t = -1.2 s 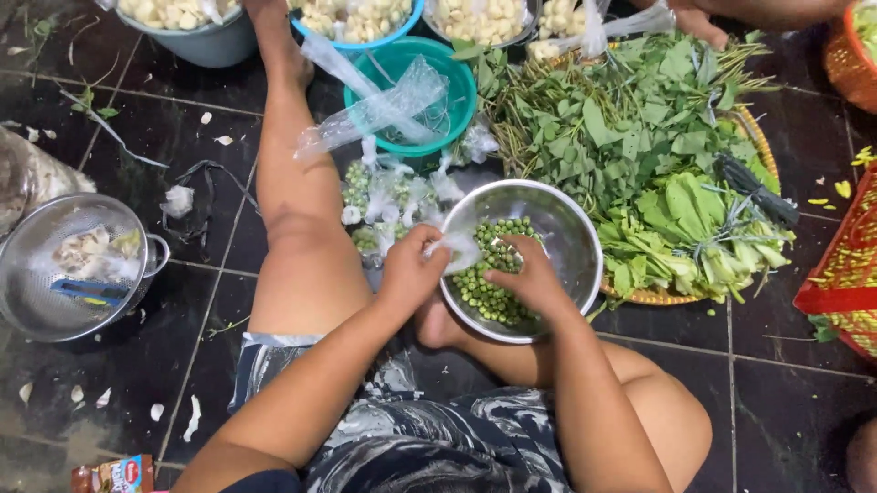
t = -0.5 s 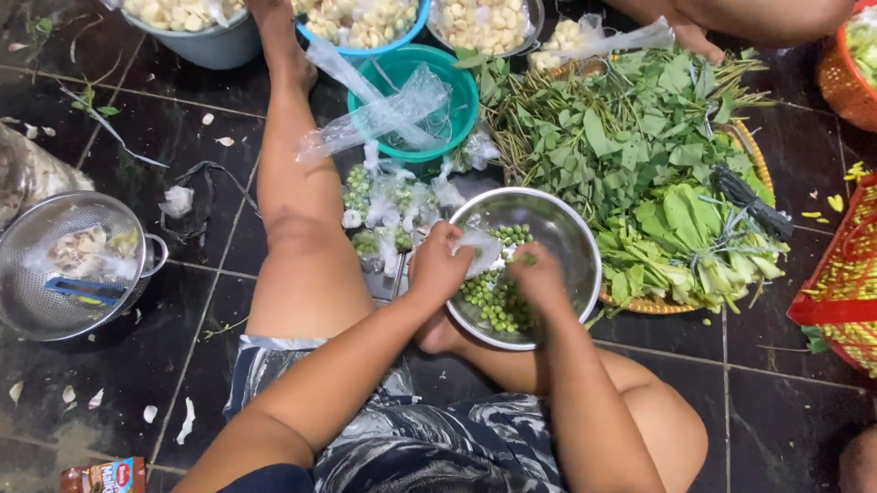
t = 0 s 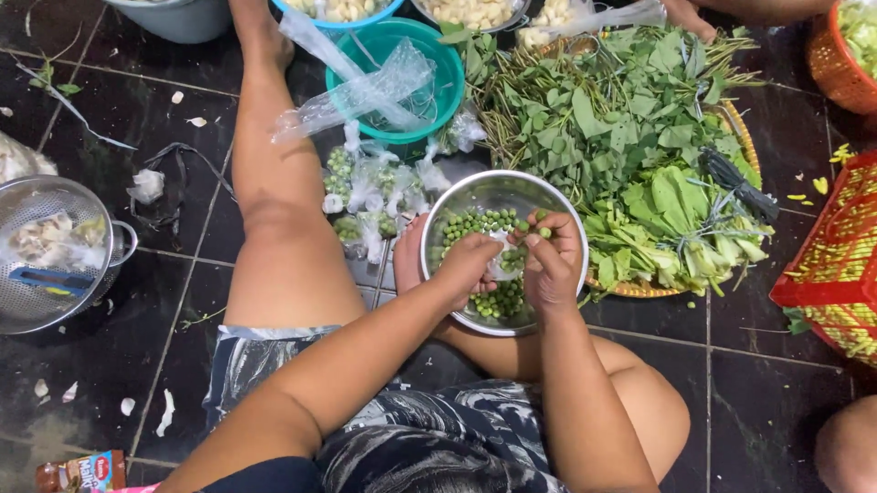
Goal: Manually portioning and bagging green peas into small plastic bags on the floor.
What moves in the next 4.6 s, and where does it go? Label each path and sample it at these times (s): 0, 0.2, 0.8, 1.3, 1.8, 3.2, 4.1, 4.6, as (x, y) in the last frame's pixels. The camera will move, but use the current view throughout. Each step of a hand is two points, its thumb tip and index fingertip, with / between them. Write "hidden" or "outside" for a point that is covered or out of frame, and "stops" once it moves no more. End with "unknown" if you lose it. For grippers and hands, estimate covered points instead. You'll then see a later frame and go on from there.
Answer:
small clear plastic bag: (506, 257) (501, 256) (495, 247) (490, 247) (474, 233) (500, 248) (539, 271) (494, 290)
left hand: (499, 243)/(495, 246) (495, 236)/(492, 239) (486, 234)/(484, 234) (481, 241)/(476, 231) (467, 220)/(456, 219) (478, 240)/(475, 233) (477, 285)/(483, 282) (464, 300)/(458, 287)
right hand: (530, 238)/(544, 229) (526, 248)/(538, 235) (513, 244)/(515, 227) (512, 236)/(519, 213) (467, 291)/(477, 271) (511, 249)/(524, 230) (701, 255)/(724, 245) (527, 298)/(518, 291)

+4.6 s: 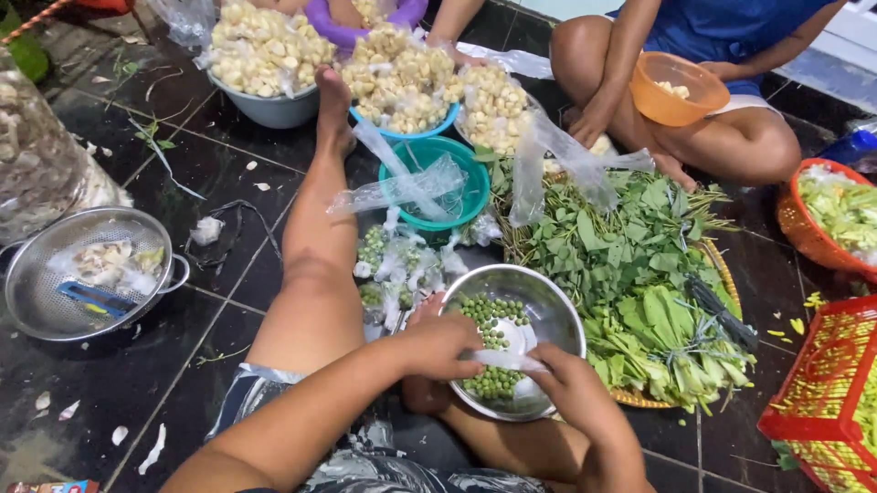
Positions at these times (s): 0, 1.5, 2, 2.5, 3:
small clear plastic bag: (503, 362) (494, 310) (477, 337) (467, 328) (448, 382)
left hand: (475, 366)/(470, 354) (473, 334)/(474, 322) (475, 348)/(478, 341) (476, 330)/(471, 336) (471, 358)/(478, 348)
right hand: (533, 374)/(525, 367) (476, 344)/(481, 337) (485, 341)/(490, 334) (472, 336)/(472, 335) (466, 342)/(468, 345)

